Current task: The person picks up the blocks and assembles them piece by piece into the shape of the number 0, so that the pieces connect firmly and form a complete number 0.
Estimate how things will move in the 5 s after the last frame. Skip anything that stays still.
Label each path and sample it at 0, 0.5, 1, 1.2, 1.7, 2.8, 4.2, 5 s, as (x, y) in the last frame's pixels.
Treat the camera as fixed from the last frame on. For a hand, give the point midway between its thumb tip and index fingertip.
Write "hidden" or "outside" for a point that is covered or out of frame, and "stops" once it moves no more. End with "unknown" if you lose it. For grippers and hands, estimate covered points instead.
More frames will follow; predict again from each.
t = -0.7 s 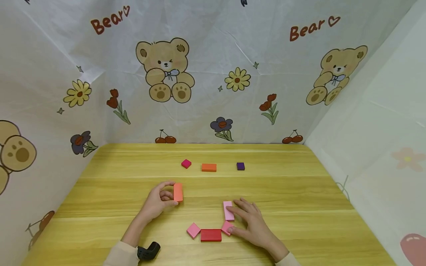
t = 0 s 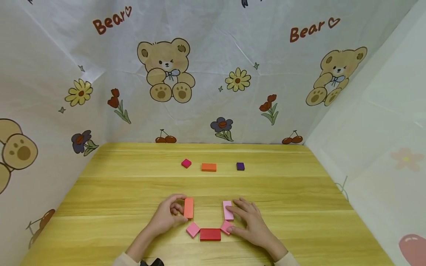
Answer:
left hand: (189, 210) (190, 213) (191, 213) (191, 213) (191, 213) (186, 211) (196, 220) (196, 221)

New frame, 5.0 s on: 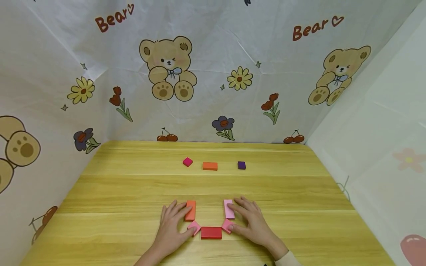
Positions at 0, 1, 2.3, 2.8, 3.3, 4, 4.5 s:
purple square block: (242, 166) (242, 166) (241, 165) (243, 165) (244, 164) (231, 180) (226, 190)
right hand: (231, 216) (251, 156) (246, 166) (248, 166) (249, 165) (236, 181) (231, 191)

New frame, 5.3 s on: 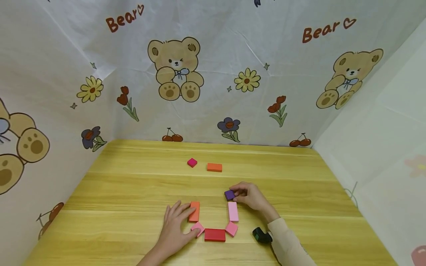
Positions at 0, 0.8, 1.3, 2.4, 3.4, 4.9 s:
right hand: (235, 195) (235, 196) (235, 196) (238, 189) (233, 212) (232, 214)

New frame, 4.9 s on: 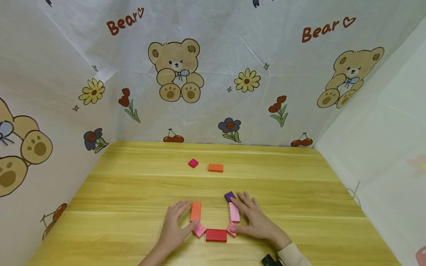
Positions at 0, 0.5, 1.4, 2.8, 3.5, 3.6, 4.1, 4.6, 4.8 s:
magenta square block: (193, 163) (193, 163) (193, 163) (192, 165) (192, 173) (192, 174) (196, 186) (198, 194) (199, 195)
left hand: (197, 212) (184, 179) (194, 161) (194, 166) (192, 174) (193, 176) (196, 187) (199, 194) (199, 195)

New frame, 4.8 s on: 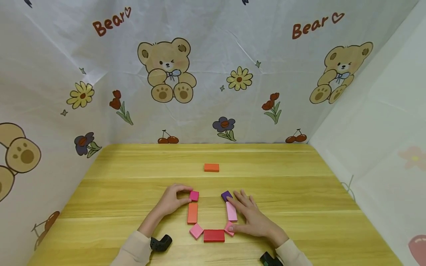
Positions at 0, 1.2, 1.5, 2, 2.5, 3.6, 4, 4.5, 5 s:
left hand: (195, 196) (196, 197) (195, 196) (193, 194) (198, 209) (200, 214) stops

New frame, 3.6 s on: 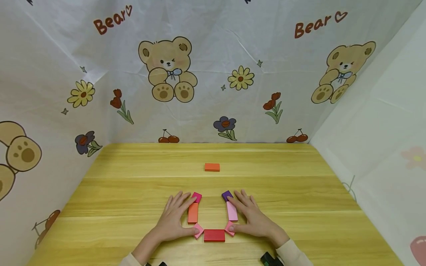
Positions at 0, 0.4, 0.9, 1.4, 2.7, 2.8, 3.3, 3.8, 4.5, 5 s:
orange rectangular block: (212, 167) (212, 167) (212, 167) (212, 167) (212, 167) (212, 167) (212, 167) (213, 168) (216, 170) (216, 176)
right hand: (231, 213) (231, 213) (233, 206) (232, 167) (219, 167) (219, 168) (219, 168) (220, 169) (223, 171) (223, 177)

